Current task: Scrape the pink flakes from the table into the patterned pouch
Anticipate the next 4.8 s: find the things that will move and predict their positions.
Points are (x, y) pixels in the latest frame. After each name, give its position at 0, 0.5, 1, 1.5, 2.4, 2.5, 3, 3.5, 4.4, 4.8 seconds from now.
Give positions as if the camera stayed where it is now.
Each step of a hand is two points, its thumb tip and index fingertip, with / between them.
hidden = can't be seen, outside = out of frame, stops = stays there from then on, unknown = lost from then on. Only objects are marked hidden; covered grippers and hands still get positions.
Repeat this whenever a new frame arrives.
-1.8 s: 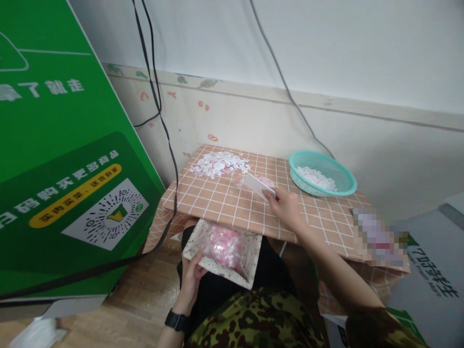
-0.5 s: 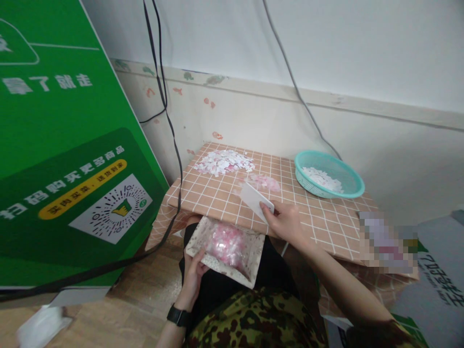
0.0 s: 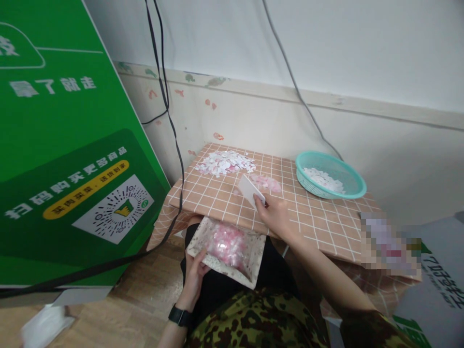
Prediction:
white plastic scraper card: (251, 190) (248, 199) (250, 190) (247, 192) (246, 190) (245, 189) (242, 194) (240, 208) (275, 185) (283, 189)
left hand: (205, 248)/(199, 240) (205, 248)/(199, 241) (205, 249)/(199, 240) (205, 248)/(199, 239) (205, 249)/(198, 240) (204, 248)/(198, 241) (204, 249)/(198, 242) (200, 249)/(196, 241) (209, 257)/(204, 253) (213, 249)/(213, 245)
right hand: (257, 197)/(259, 206) (255, 202)/(259, 216) (257, 196)/(259, 204) (255, 198)/(258, 208) (254, 195)/(256, 203) (253, 195)/(254, 201) (250, 199)/(247, 199) (249, 214)/(243, 213) (284, 187)/(284, 195) (290, 188)/(297, 202)

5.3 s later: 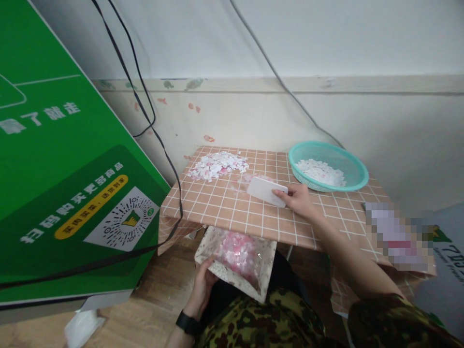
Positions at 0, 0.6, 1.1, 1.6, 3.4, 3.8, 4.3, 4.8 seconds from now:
white plastic scraper card: (267, 191) (259, 183) (258, 189) (254, 190) (242, 213) (254, 184) (248, 193) (241, 197)
patterned pouch with pink flakes: (236, 259) (239, 261) (239, 260) (238, 259) (227, 254) stops
left hand: (213, 257)/(212, 249) (213, 255)/(214, 246) (213, 255)/(214, 246) (211, 255)/(213, 247) (202, 254)/(202, 247) stops
right hand: (275, 189)/(282, 199) (264, 181)/(273, 188) (264, 186)/(271, 192) (260, 188)/(264, 193) (249, 210)/(254, 214) (259, 183)/(260, 188) (255, 188)/(260, 194) (244, 192)/(249, 195)

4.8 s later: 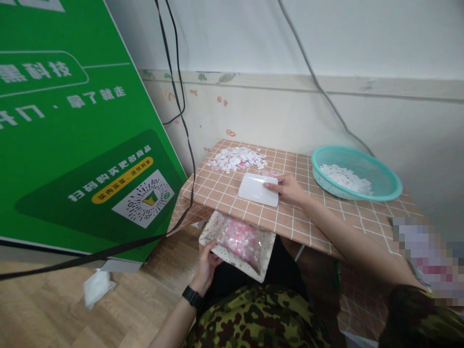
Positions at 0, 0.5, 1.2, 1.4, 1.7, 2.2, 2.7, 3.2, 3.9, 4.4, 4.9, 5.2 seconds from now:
white plastic scraper card: (259, 189) (249, 206) (261, 181) (264, 183) (262, 188) (263, 189) (266, 188) (262, 182) (245, 207) (312, 173) (301, 173) (297, 170)
patterned pouch with pink flakes: (238, 244) (227, 240) (233, 243) (233, 244) (232, 243) (232, 243) (232, 242) (229, 242) (227, 241) (239, 252) stops
left hand: (215, 240)/(213, 235) (206, 238)/(205, 234) (210, 240)/(210, 236) (210, 240)/(209, 237) (210, 240)/(208, 235) (210, 240)/(209, 234) (210, 239)/(209, 235) (207, 240)/(206, 236) (205, 237)/(205, 231) (215, 242)/(215, 237) stops
right hand: (264, 185)/(266, 190) (256, 198)/(257, 201) (265, 176)/(270, 183) (269, 178)/(272, 183) (268, 185)/(270, 188) (270, 184)/(271, 186) (271, 186)/(273, 187) (269, 181)/(269, 182) (254, 202)/(254, 204) (314, 164)/(324, 172) (303, 167)/(316, 175) (299, 166)/(306, 174)

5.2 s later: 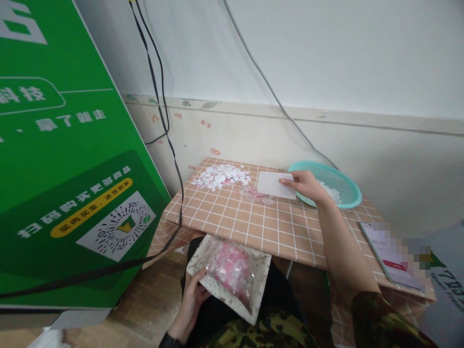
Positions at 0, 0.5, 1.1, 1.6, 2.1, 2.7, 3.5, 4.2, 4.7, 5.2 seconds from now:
white plastic scraper card: (276, 186) (272, 192) (269, 201) (265, 209) (262, 209) (276, 207) (271, 214) (269, 215) (253, 201) (253, 197)
right hand: (278, 182)/(285, 189) (274, 187)/(287, 196) (274, 201)/(280, 210) (273, 209)/(273, 212) (269, 213)/(267, 213) (284, 208)/(290, 218) (279, 215)/(280, 220) (276, 219)/(276, 224) (259, 202)/(261, 207) (257, 196)/(265, 205)

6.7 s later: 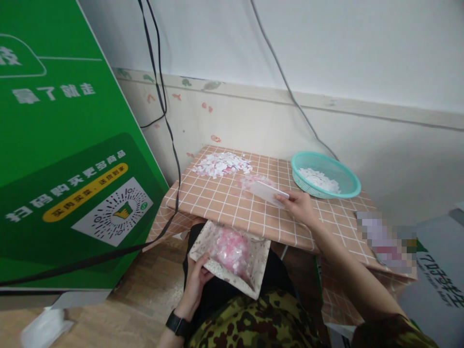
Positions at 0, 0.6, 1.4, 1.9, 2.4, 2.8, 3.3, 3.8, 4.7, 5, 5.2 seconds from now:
white plastic scraper card: (270, 193) (256, 193) (265, 195) (257, 201) (270, 192) (261, 190) (250, 186) (250, 202) (267, 183) (269, 188) (268, 189)
right hand: (276, 195)/(276, 200) (264, 194)/(264, 199) (272, 194)/(276, 201) (265, 201)/(270, 209) (277, 191)/(277, 195) (268, 188)/(269, 193) (257, 184)/(263, 189) (257, 199)/(260, 203) (272, 182)/(278, 190) (276, 185)/(281, 192) (274, 186)/(277, 193)

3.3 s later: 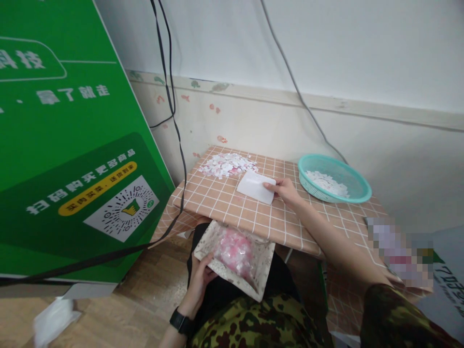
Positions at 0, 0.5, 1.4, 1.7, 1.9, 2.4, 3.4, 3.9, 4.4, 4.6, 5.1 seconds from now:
white plastic scraper card: (256, 188) (255, 204) (273, 185) (276, 191) (274, 191) (268, 192) (270, 192) (264, 180) (261, 188) (262, 193) (261, 207)
right hand: (263, 185)/(268, 191) (263, 201)/(265, 205) (278, 184)/(284, 192) (282, 187)/(287, 195) (280, 189)/(283, 195) (276, 190)/(276, 195) (277, 190)/(276, 194) (269, 179)/(269, 186) (268, 185)/(272, 193) (272, 191)/(273, 196) (268, 201)/(270, 206)

